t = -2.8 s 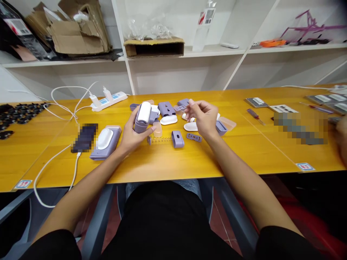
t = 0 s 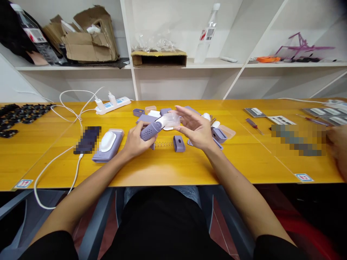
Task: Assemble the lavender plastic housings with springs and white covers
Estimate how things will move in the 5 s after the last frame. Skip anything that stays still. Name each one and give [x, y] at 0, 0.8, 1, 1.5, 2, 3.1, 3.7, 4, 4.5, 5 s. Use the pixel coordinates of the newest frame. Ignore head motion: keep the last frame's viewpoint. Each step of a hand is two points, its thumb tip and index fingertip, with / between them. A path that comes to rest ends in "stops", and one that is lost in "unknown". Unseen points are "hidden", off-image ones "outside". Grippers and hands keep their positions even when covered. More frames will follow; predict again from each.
left hand: [155, 136]/[151, 128] [157, 138]/[157, 128] [157, 138]/[157, 129] [157, 135]/[147, 126] [156, 130]/[149, 127] [157, 130]/[150, 128] [156, 131]/[149, 128] [157, 130]/[149, 128] [156, 128]/[148, 127] [158, 133]/[150, 122]
right hand: [175, 129]/[174, 107] [173, 133]/[169, 120] [172, 135]/[169, 120] [174, 129]/[172, 115] [174, 123]/[172, 115] [172, 125]/[170, 118] [170, 128]/[167, 114] [168, 129]/[164, 114] [165, 133]/[164, 112] [168, 130]/[166, 112]

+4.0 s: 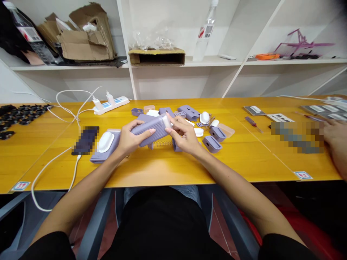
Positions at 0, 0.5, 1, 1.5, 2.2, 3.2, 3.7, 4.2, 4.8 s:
lavender perforated housing: [151, 130] [151, 129] [153, 127] [156, 123] [140, 130] [138, 124] [137, 122] [133, 121] [135, 121]
translucent plastic cap: [166, 123] [166, 121] [171, 121] [174, 117] hidden hidden [148, 133] [143, 136] [142, 137]
white oval brush cover: [198, 132] [198, 132] [198, 132] [198, 132] [198, 132] [198, 132] [189, 132] [191, 132] [190, 128]
left hand: [155, 130]/[147, 128] [154, 128]/[146, 126] [156, 132]/[148, 122] [159, 140]/[145, 113] [158, 135]/[154, 125] unknown
right hand: [166, 128]/[162, 114] [163, 133]/[162, 112] [166, 129]/[164, 112] [172, 119]/[170, 122] [155, 140]/[153, 140] [192, 130]/[189, 127] [192, 134]/[189, 130] [192, 134]/[191, 129] [190, 130]/[188, 125]

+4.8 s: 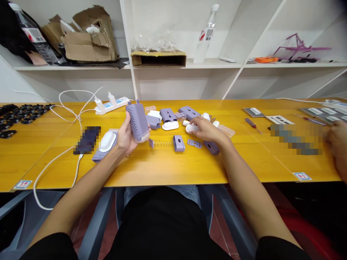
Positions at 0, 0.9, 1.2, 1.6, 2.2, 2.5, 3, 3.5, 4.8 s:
lavender perforated housing: [138, 121] [150, 120] [152, 122] [155, 122] [147, 120] [152, 122] [159, 128] [155, 127] [150, 123]
translucent plastic cap: [144, 137] [139, 136] [138, 134] [141, 133] [152, 138] hidden hidden hidden hidden
white oval brush cover: [192, 129] [196, 117] [202, 114] [193, 115] [171, 128] [172, 127] [170, 156] [156, 158] [178, 127]
left hand: [130, 111]/[146, 118] [145, 122]/[146, 115] [146, 119]/[148, 116] [145, 119]/[148, 115] [155, 134]/[154, 119] [164, 143]/[155, 114] [168, 149]/[158, 117] [166, 146]/[152, 114] [163, 142]/[148, 110]
right hand: [191, 131]/[189, 126] [193, 120]/[193, 111] [202, 108]/[199, 107] [193, 114]/[191, 111] [172, 127]/[173, 122] [171, 126]/[170, 122] [166, 132]/[168, 131] [152, 170]/[153, 163] [172, 128]/[170, 113]

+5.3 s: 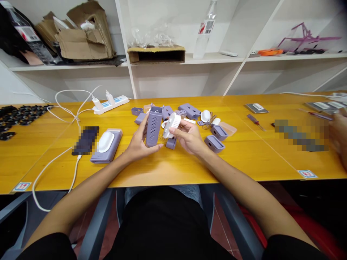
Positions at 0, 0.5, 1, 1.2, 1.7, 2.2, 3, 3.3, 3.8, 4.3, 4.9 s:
lavender perforated housing: [153, 127] [155, 128] [157, 129] [157, 130] [159, 130] [158, 131] [157, 132] [160, 132] [158, 132] [158, 133] [161, 136]
left hand: [164, 147]/[150, 112] [166, 149]/[153, 113] [165, 150]/[155, 114] [164, 150]/[156, 115] [163, 152]/[160, 118] [164, 151]/[160, 117] [163, 149]/[159, 119] [163, 150]/[161, 119] [159, 144]/[156, 118] [158, 142]/[158, 124] [157, 142]/[162, 127]
right hand: [169, 129]/[169, 121] [166, 133]/[170, 121] [167, 133]/[170, 121] [166, 134]/[170, 122] [165, 134]/[170, 126] [165, 134]/[171, 116] [166, 133]/[170, 120] [170, 130]/[173, 119] [165, 142]/[171, 125] [166, 144]/[169, 130] [168, 141]/[172, 144]

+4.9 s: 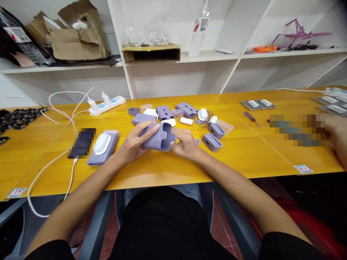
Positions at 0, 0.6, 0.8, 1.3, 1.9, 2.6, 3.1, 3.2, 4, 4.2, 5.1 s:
lavender perforated housing: [158, 136] [155, 134] [155, 135] [155, 134] [157, 132] stops
left hand: [154, 143]/[158, 127] [154, 142]/[154, 123] [154, 142]/[154, 124] [153, 142]/[154, 124] [155, 141]/[158, 122] [154, 140]/[157, 122] [154, 143]/[157, 121] [156, 144]/[157, 119] [158, 144]/[154, 119] stops
right hand: [165, 141]/[169, 144] [164, 148]/[162, 143] [171, 141]/[160, 136] [169, 136]/[162, 136] [167, 128]/[164, 132] [167, 125]/[168, 134] [164, 123]/[166, 134] [165, 122]/[167, 133] [169, 120]/[162, 138] stops

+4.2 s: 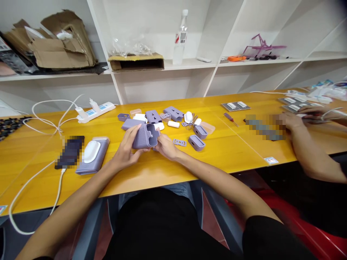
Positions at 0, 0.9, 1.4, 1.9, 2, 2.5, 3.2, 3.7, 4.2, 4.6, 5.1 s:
lavender perforated housing: [143, 136] [144, 136] [144, 135] [137, 135] [136, 134] [126, 131] [123, 128] [133, 136] [132, 135] [141, 139] [140, 137]
translucent plastic cap: hidden hidden hidden [140, 153] [136, 151] [125, 145] [123, 142] [139, 150] hidden hidden hidden
white oval brush cover: hidden hidden [157, 130] [145, 132] [139, 131] [126, 123] [122, 122] [136, 131] [138, 138] [149, 146] [148, 143]
lavender end cap with spring: hidden hidden hidden [156, 148] [156, 148] [158, 145] [169, 124] [185, 112] [183, 113] stops
left hand: [147, 149]/[141, 126] [148, 149]/[141, 125] [148, 150]/[140, 124] [135, 135]/[146, 135] [130, 130]/[146, 131] [117, 122]/[136, 122] [114, 120]/[130, 119] [137, 138]/[141, 130] [145, 146]/[139, 133] [146, 149]/[142, 129] [143, 146]/[139, 127]
right hand: [155, 128]/[150, 144] [156, 128]/[151, 143] [156, 128]/[151, 143] [159, 123]/[154, 138] [161, 122]/[155, 135] [150, 154]/[149, 135] [164, 128]/[166, 116] [192, 99]/[186, 109] [194, 99]/[182, 111] [197, 105]/[180, 111] [185, 107]/[180, 114]

